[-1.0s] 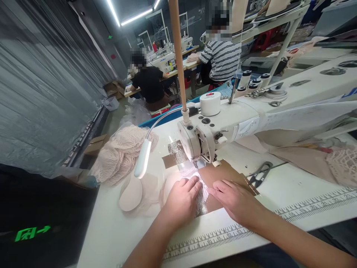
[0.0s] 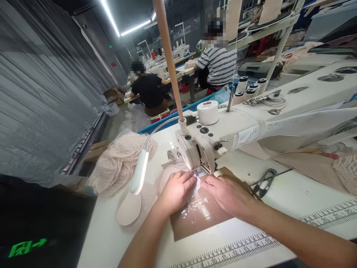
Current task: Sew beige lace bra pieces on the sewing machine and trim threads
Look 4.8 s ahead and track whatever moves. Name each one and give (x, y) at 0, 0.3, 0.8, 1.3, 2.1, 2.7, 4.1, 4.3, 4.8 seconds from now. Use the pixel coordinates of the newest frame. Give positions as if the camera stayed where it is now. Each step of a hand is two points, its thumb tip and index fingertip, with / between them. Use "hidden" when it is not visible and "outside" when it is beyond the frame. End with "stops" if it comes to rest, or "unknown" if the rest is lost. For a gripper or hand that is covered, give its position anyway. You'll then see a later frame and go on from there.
beige lace bra piece with pad: (173, 176) (171, 174) (170, 173) (189, 202) (193, 209) (187, 195) (183, 185) (181, 184) (179, 181)
left hand: (189, 188)/(198, 179) (190, 188)/(200, 180) (189, 181)/(198, 175) (187, 187)/(188, 189) (199, 198)/(201, 182) (190, 187)/(191, 178) (198, 190)/(201, 179) (196, 188)/(201, 178) (194, 186)/(199, 177)
right hand: (215, 190)/(203, 188) (213, 186)/(200, 183) (212, 183)/(199, 181) unknown

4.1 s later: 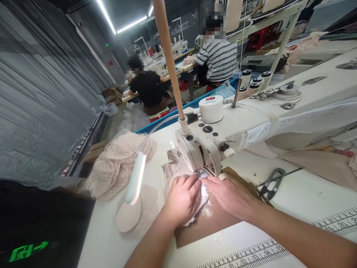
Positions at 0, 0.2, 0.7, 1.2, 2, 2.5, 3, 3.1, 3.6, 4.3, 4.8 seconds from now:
beige lace bra piece with pad: (184, 188) (182, 187) (180, 183) (178, 181) (180, 181) (179, 182) (178, 181) (178, 182) (178, 179) (171, 172) (170, 169)
left hand: (201, 192)/(204, 181) (199, 190)/(203, 180) (197, 188)/(201, 178) (202, 200)/(204, 185) (202, 196)/(203, 183) (201, 198)/(202, 185) (200, 194)/(202, 182) (199, 195)/(202, 184) (201, 196)/(206, 192) (190, 181)/(195, 174) (177, 175)/(180, 168)
right hand: (216, 187)/(204, 184) (217, 187)/(204, 185) (215, 188)/(203, 186) (213, 185)/(202, 184) (217, 189)/(202, 183) (216, 191)/(202, 188) (216, 186)/(203, 183) (215, 184)/(203, 182) (214, 192)/(208, 196) (212, 187)/(202, 188) unknown

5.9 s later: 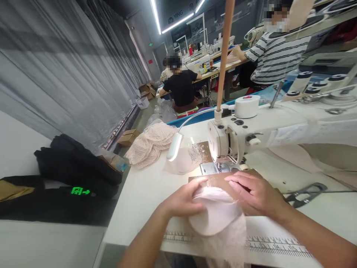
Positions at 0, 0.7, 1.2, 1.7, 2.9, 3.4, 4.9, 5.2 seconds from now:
beige lace bra piece with pad: (215, 217) (225, 204) (226, 206) (220, 201) (208, 188) (208, 190) (208, 187) (207, 183)
left hand: (203, 212)/(206, 179) (209, 175)/(217, 169) (219, 188)/(222, 179) (221, 187)/(222, 171) (213, 179)/(220, 174) (215, 185)/(225, 178) (211, 184)/(224, 174) (213, 180)/(222, 172)

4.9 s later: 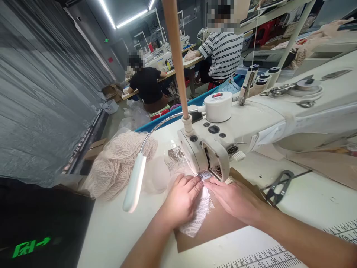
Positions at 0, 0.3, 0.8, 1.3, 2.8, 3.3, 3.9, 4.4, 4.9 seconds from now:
beige lace bra piece with pad: (192, 205) (191, 199) (182, 186) (184, 186) (188, 191) (186, 192) (186, 190) (184, 187) (179, 179)
left hand: (196, 199)/(206, 184) (196, 195)/(203, 181) (198, 197)/(201, 182) (197, 198)/(205, 188) (202, 196)/(204, 184) (204, 198)/(202, 180) (201, 198)/(207, 187) (202, 198)/(205, 186) (197, 192)/(204, 185)
right hand: (217, 188)/(209, 192) (217, 187)/(208, 191) (217, 189)/(204, 188) (218, 190)/(206, 192) (222, 191)/(207, 191) (225, 200)/(211, 203) (228, 204)/(214, 207) (226, 201)/(217, 206) (221, 188)/(206, 185)

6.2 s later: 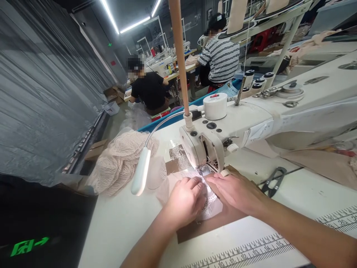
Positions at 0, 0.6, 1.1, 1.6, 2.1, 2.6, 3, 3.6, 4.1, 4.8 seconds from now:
beige lace bra piece with pad: (190, 195) (188, 189) (186, 186) (181, 180) (175, 174) (166, 178) (201, 219) (197, 218) (204, 234) (207, 222)
black thread snips: (273, 182) (273, 182) (273, 182) (273, 182) (273, 182) (273, 182) (273, 192) (273, 192) (207, 201) (221, 195)
left hand: (204, 197)/(206, 187) (202, 193)/(204, 180) (200, 188)/(203, 178) (196, 187)/(203, 180) (191, 182)/(194, 171) (183, 185)/(190, 185) (199, 222)/(201, 201) (186, 196)/(183, 184) (194, 207)/(194, 199) (179, 190)/(182, 177)
right hand: (218, 183)/(208, 183) (217, 189)/(212, 194) (220, 193)/(212, 196) (218, 190)/(206, 189) (214, 186)/(202, 184) (251, 187)/(229, 180) (285, 191)/(262, 187) (272, 194)/(256, 188) (201, 197)/(206, 202) (214, 193)/(228, 199)

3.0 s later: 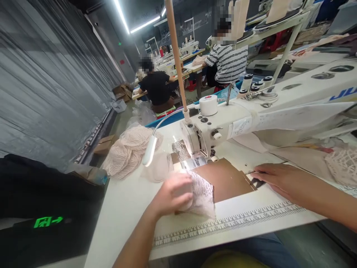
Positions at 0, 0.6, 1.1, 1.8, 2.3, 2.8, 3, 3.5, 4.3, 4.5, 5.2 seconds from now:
beige lace bra piece with pad: (194, 194) (192, 196) (195, 205) (199, 199) (201, 200) (199, 194) (195, 191) (189, 182) (186, 178) (187, 177) (187, 175)
black thread snips: (258, 179) (254, 176) (197, 178) (211, 176) (208, 179) (210, 177) (208, 176) (210, 174) (207, 177) (207, 179) (207, 176)
left hand: (192, 195)/(195, 181) (184, 178)/(183, 171) (189, 185)/(190, 180) (178, 174)/(181, 164) (197, 187)/(198, 174) (196, 179)/(196, 170) (197, 179)/(196, 166) (192, 174)/(196, 166) stops
right hand: (269, 180)/(251, 177) (255, 180)/(243, 175) (196, 179)/(200, 183) (208, 178)/(218, 183) (210, 179)/(204, 178) (211, 179)/(200, 173) (213, 179)/(201, 172) (213, 178)/(202, 173) (215, 180)/(200, 174) (217, 183)/(200, 176) (215, 178)/(200, 170)

